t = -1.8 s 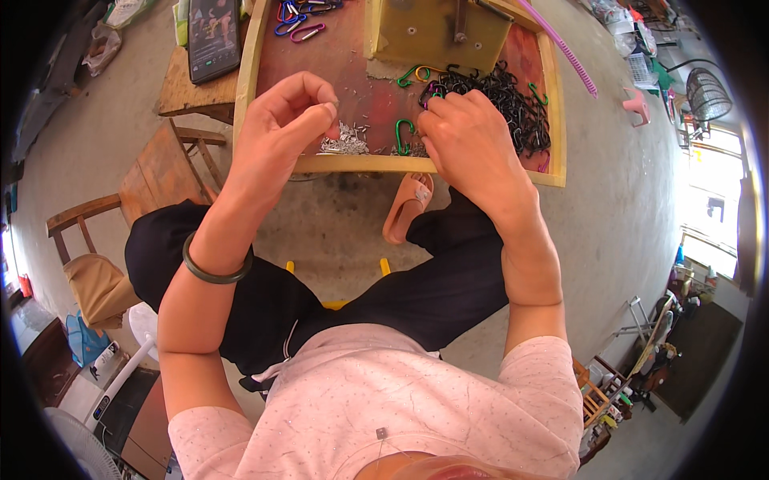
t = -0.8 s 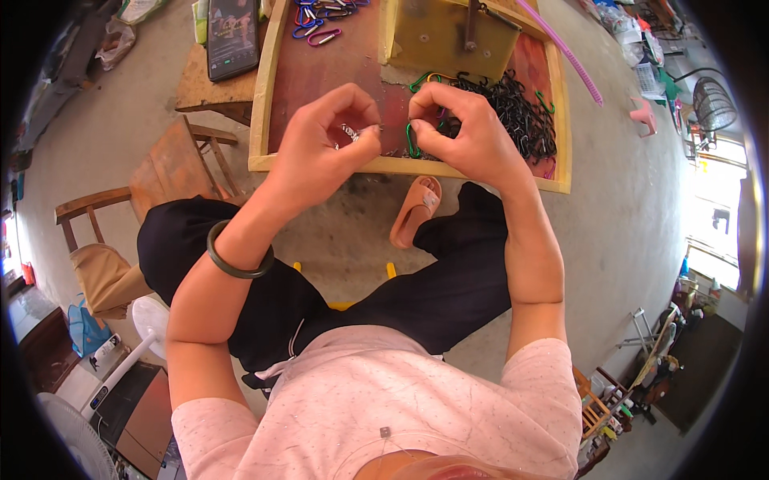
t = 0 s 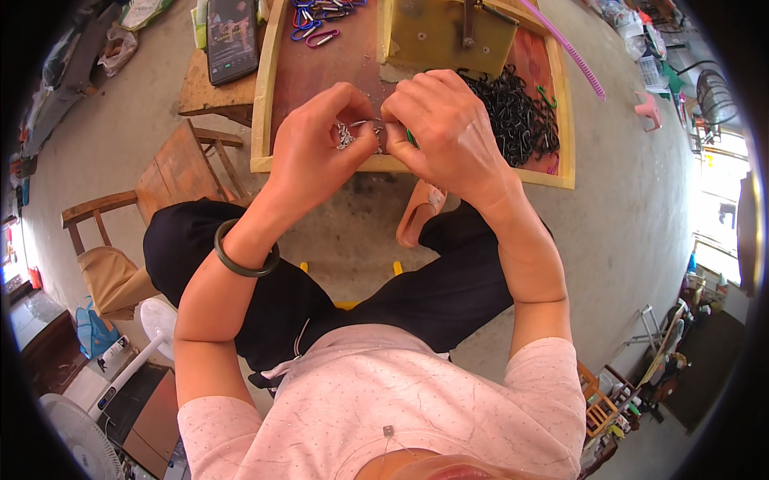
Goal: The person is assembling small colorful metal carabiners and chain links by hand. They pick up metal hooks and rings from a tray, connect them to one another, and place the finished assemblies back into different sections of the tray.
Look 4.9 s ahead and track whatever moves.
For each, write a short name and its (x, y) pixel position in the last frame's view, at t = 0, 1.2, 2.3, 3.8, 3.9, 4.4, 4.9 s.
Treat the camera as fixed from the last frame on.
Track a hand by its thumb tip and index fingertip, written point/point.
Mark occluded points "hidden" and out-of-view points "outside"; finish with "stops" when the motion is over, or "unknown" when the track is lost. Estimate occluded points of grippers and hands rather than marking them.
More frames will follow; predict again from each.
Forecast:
silver carabiner gate: (359, 124) (357, 107) (357, 111) (371, 107) (371, 107) (366, 101) (395, 24)
tiny metal spring: (380, 122) (375, 102) (376, 102) hidden hidden hidden hidden
left hand: (367, 125)/(363, 114) (360, 110)/(357, 98) (357, 112)/(357, 101) (368, 121)/(365, 109) (368, 120)/(366, 109) (369, 113)/(369, 106) (366, 89)/(369, 76)
right hand: (394, 126)/(400, 117) (390, 110)/(390, 99) (390, 110)/(391, 99) (380, 103)/(377, 106) (381, 104)/(376, 103) (385, 99)/(371, 87) (405, 25)/(397, 18)

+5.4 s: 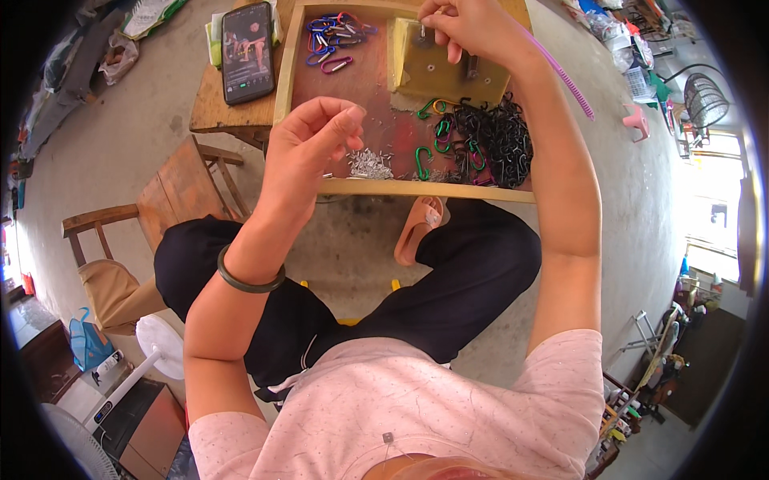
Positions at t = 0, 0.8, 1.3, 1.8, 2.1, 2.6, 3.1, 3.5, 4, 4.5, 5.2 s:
black carabiner hook: hidden hidden (437, 127) (436, 88) (451, 109) (431, 54) (431, 43) (431, 37) (426, 26) stops
left hand: (352, 109)/(358, 114) (342, 107)/(349, 112) (350, 111)/(354, 116) (358, 115)/(361, 121) (366, 119)/(367, 124) (429, 76)/(419, 82) (417, 52)/(415, 56) (419, 43)/(412, 52) (421, 37)/(401, 37) (417, 36)/(401, 38) (416, 41)/(392, 58)
right hand: (435, 19)/(427, 25) (445, 53)/(440, 49) (435, 137)/(447, 127) (441, 82)/(438, 82) (456, 105)/(456, 97) (433, 39)/(424, 32) (446, 34)/(441, 19) (431, 52)/(442, 14) (425, 44)/(434, 7) stops

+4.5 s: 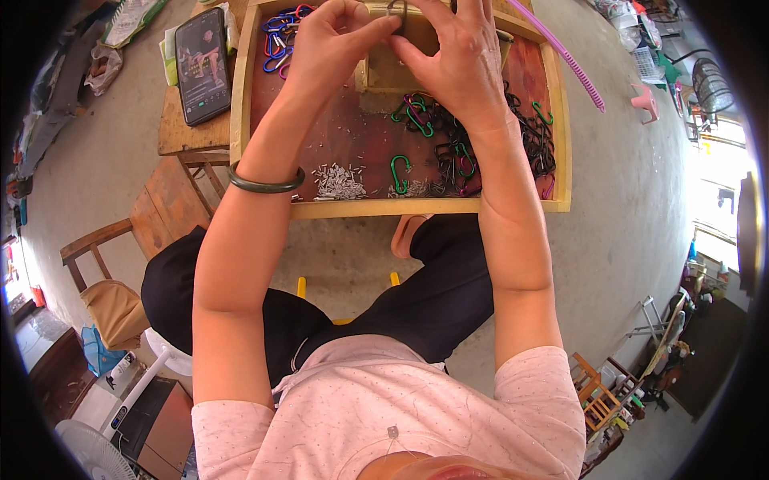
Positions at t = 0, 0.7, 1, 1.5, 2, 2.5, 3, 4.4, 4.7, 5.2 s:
dark metal press lever: hidden hidden hidden hidden hidden hidden hidden (465, 32) (435, 31) (424, 33)
left hand: (390, 23)/(371, 26) (389, 28)/(362, 50) (390, 31)/(360, 53) (388, 45)/(355, 51) (375, 30)/outside (376, 31)/outside (375, 30)/outside (384, 29)/outside stops
right hand: (397, 33)/outside (399, 36)/outside (406, 35)/outside (408, 10)/outside (407, 10)/outside (408, 9)/outside (409, 9)/outside (422, 13)/(422, 7) (406, 5)/outside (402, 7)/(400, 1)

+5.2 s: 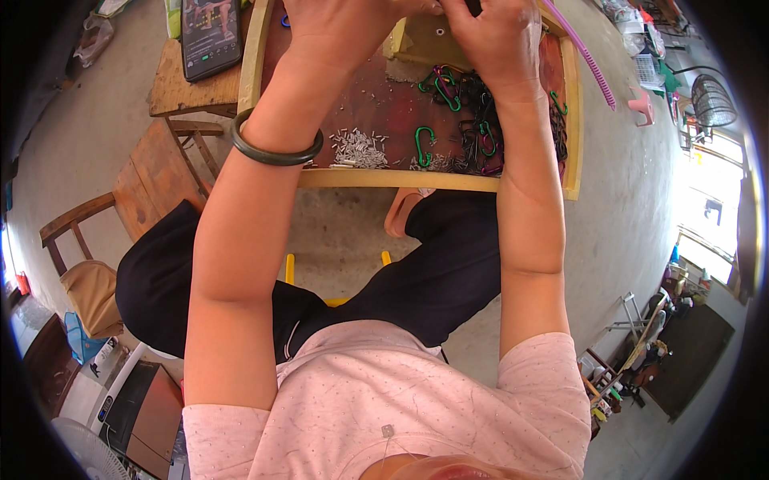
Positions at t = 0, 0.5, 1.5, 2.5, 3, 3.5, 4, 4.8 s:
black carabiner hook: hidden hidden hidden hidden (346, 34) (322, 29) stops
dark metal press lever: (473, 6) outside outside outside outside stops
silver carabiner gate: (305, 165) (305, 165) (305, 165) (305, 165) (305, 165) (305, 165) (303, 168) (349, 121)
left hand: outside outside outside (426, 7)/outside (333, 40)/(320, 33) (286, 15)/outside (297, 79)/(285, 77) (328, 128)/(326, 111)
right hand: outside outside outside outside (472, 16)/(460, 6) (449, 39)/(445, 26) (320, 157)/(315, 158) (375, 117)/(364, 105)

